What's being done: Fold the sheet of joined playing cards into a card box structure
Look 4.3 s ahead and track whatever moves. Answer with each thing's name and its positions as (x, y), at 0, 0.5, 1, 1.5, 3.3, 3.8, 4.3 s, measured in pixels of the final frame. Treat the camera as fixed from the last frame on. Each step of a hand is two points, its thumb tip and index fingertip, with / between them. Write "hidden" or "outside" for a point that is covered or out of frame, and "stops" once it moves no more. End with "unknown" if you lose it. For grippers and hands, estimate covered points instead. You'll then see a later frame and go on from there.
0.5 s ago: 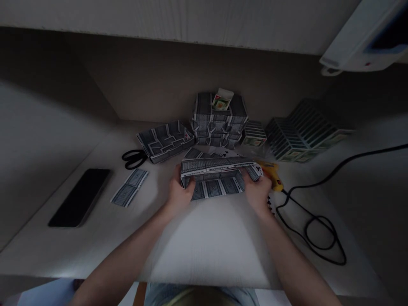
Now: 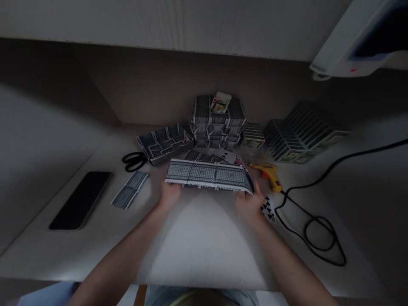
box of joined playing cards: (209, 176) (207, 181) (201, 181) (202, 185) (205, 172) (194, 184) (206, 164)
right hand: (241, 186)/(243, 168) (230, 192)/(238, 173) (225, 197)/(231, 175) (220, 208)/(232, 185) (237, 181)/(233, 165) (230, 171)/(228, 177) (223, 147)/(223, 160)

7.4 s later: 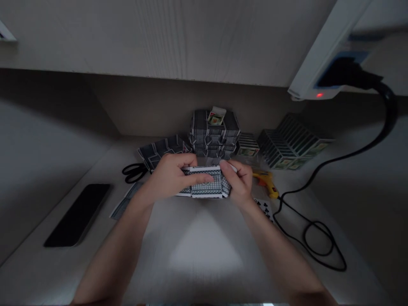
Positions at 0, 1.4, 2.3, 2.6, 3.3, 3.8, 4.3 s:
box of joined playing cards: (200, 181) (200, 183) (193, 173) stops
left hand: (211, 179)/(188, 178) (204, 163)/(189, 179) (195, 152)/(180, 171) (196, 154)/(181, 172) (196, 155)/(182, 172) (193, 152)/(179, 170) (196, 155)/(180, 172)
right hand: (222, 165)/(233, 182) (213, 165)/(218, 182) (218, 161)/(220, 176) (204, 173)/(202, 171) (193, 191)/(207, 165) (193, 188)/(202, 168) (200, 173)/(205, 178)

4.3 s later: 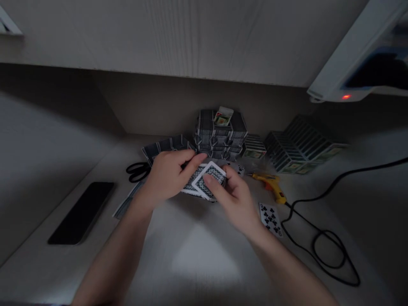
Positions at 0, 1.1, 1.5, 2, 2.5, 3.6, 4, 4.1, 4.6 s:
box of joined playing cards: (198, 179) (195, 174) (195, 174) (197, 179) (203, 184) (208, 192) (209, 193) (209, 193) (208, 187)
left hand: (204, 157)/(186, 175) (194, 152)/(179, 169) (195, 152)/(180, 169) (200, 156)/(184, 173) (208, 162)/(189, 178) (215, 174)/(196, 183) (217, 175)/(198, 184) (217, 175)/(198, 184) (213, 169)/(194, 181)
right hand: (208, 178)/(212, 183) (218, 173)/(217, 177) (218, 175)/(213, 174) (219, 174)/(220, 186) (219, 177)/(234, 189) (214, 202)/(218, 209) (218, 203)/(220, 206) (218, 204)/(220, 205) (216, 200)/(220, 202)

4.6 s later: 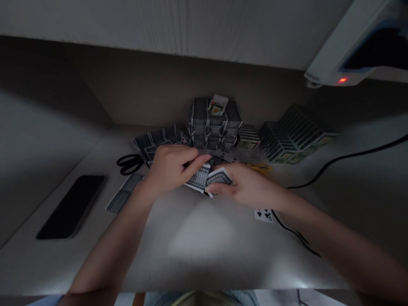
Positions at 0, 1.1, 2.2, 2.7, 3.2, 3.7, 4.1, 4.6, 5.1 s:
box of joined playing cards: (201, 177) (192, 176) (199, 180) (198, 175) (199, 178) (198, 176) (197, 177) (198, 178) (199, 174)
left hand: (206, 159)/(186, 171) (196, 152)/(177, 167) (205, 159)/(184, 171) (200, 152)/(181, 168) (205, 157)/(185, 171) (201, 152)/(183, 167) (204, 153)/(186, 168) (205, 154)/(190, 169) (203, 161)/(198, 164)
right hand: (209, 189)/(213, 192) (202, 192)/(203, 197) (203, 186)/(210, 190) (209, 176)/(215, 184) (210, 183)/(209, 181) (208, 173)/(212, 175) (208, 174)/(208, 173) (208, 172)/(210, 174) (222, 154)/(222, 148)

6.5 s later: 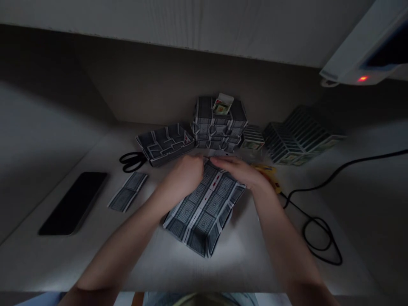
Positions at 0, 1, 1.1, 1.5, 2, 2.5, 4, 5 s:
box of joined playing cards: (204, 207) (204, 200) (207, 199) (216, 185) (217, 181) (221, 182) (217, 190) (221, 185)
left hand: (200, 164)/(200, 166) (205, 161)/(209, 156) (204, 158)/(211, 150) (202, 161)/(211, 141) (202, 163)/(212, 142) (205, 164)/(217, 144) (210, 150)/(218, 144) (208, 152)/(210, 142)
right hand: (213, 160)/(205, 162) (214, 161)/(207, 160) (217, 162)/(210, 155) (219, 172)/(218, 148) (218, 171)/(218, 147) (222, 173)/(220, 148) (228, 150)/(222, 146) (229, 149)/(224, 147)

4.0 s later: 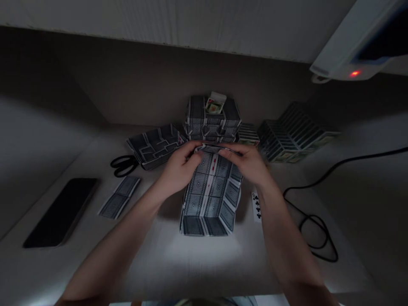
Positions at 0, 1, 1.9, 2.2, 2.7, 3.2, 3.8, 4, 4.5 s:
box of joined playing cards: (210, 193) (214, 188) (211, 189) (209, 191) (208, 192) (206, 191) (206, 197) (204, 205) (198, 213)
left hand: (201, 152)/(210, 146) (200, 154)/(202, 143) (198, 158)/(205, 145) (197, 157)/(204, 143) (197, 154)/(206, 148) (198, 158)/(202, 142) (197, 165)/(204, 149) (201, 167)/(210, 154) (202, 173)/(202, 179)
right hand: (220, 152)/(215, 147) (221, 150)/(217, 148) (219, 154)/(213, 150) (220, 153)/(214, 148) (215, 158)/(210, 150) (218, 155)/(213, 148) (216, 166)/(204, 152) (220, 172)/(206, 152) (215, 177)/(206, 170)

